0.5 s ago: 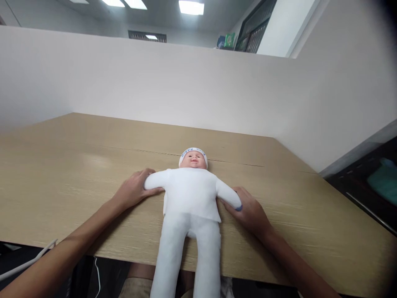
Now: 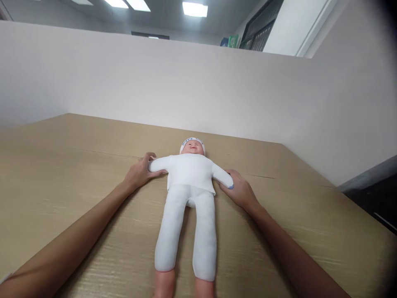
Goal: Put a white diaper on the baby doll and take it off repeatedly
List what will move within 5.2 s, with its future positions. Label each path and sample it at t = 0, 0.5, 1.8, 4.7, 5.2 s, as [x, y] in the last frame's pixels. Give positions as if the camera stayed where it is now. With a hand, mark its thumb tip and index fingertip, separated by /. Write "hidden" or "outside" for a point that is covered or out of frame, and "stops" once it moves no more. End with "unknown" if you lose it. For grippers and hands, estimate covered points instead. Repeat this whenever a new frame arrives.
baby doll in white outfit: [191, 184] [192, 169] [192, 164] [192, 169] [192, 169]
left hand: [165, 170]/[156, 159] [167, 157]/[161, 149] [161, 158]/[161, 149] unknown
right hand: [221, 181]/[222, 175] [217, 169]/[220, 161] [224, 167]/[225, 163] outside/[174, 260] outside/[163, 258]

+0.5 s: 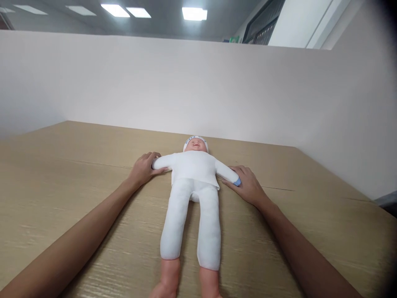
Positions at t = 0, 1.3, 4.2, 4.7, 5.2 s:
baby doll in white outfit: [195, 179] [195, 174] [194, 195] [194, 195] [194, 184]
right hand: [224, 180]/[227, 170] [232, 178]/[233, 172] outside outside outside

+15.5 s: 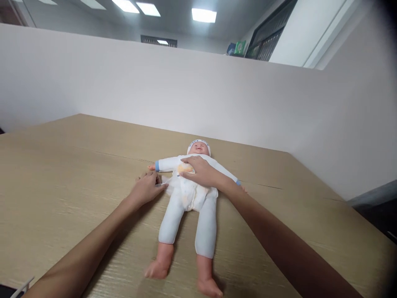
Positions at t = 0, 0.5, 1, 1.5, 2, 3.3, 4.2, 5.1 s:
left hand: [166, 184]/[158, 184] [174, 165]/[164, 174] [189, 157]/[185, 173] [184, 169]/[182, 167] [186, 212]/[187, 212] [186, 204]/[175, 194] [188, 203]/[191, 194] [186, 203]/[191, 199]
right hand: [182, 173]/[181, 162] [181, 175]/[176, 182] [191, 159]/[196, 173] [192, 168]/[198, 170] [195, 220]/[192, 219] [202, 208]/[214, 204] [200, 211]/[197, 207] [200, 210]/[198, 199]

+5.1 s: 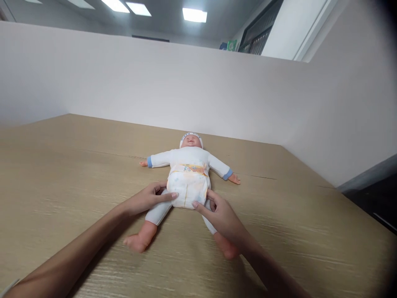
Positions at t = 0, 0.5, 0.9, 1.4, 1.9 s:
left hand: [179, 195]/[185, 191] [178, 188]/[182, 189] [171, 186]/[166, 178] [157, 174]/[163, 182] [168, 162]/[160, 155]
right hand: [194, 201]/[192, 191] [199, 197]/[205, 200] [208, 194]/[210, 197] [221, 186]/[218, 180] [216, 171]/[219, 166]

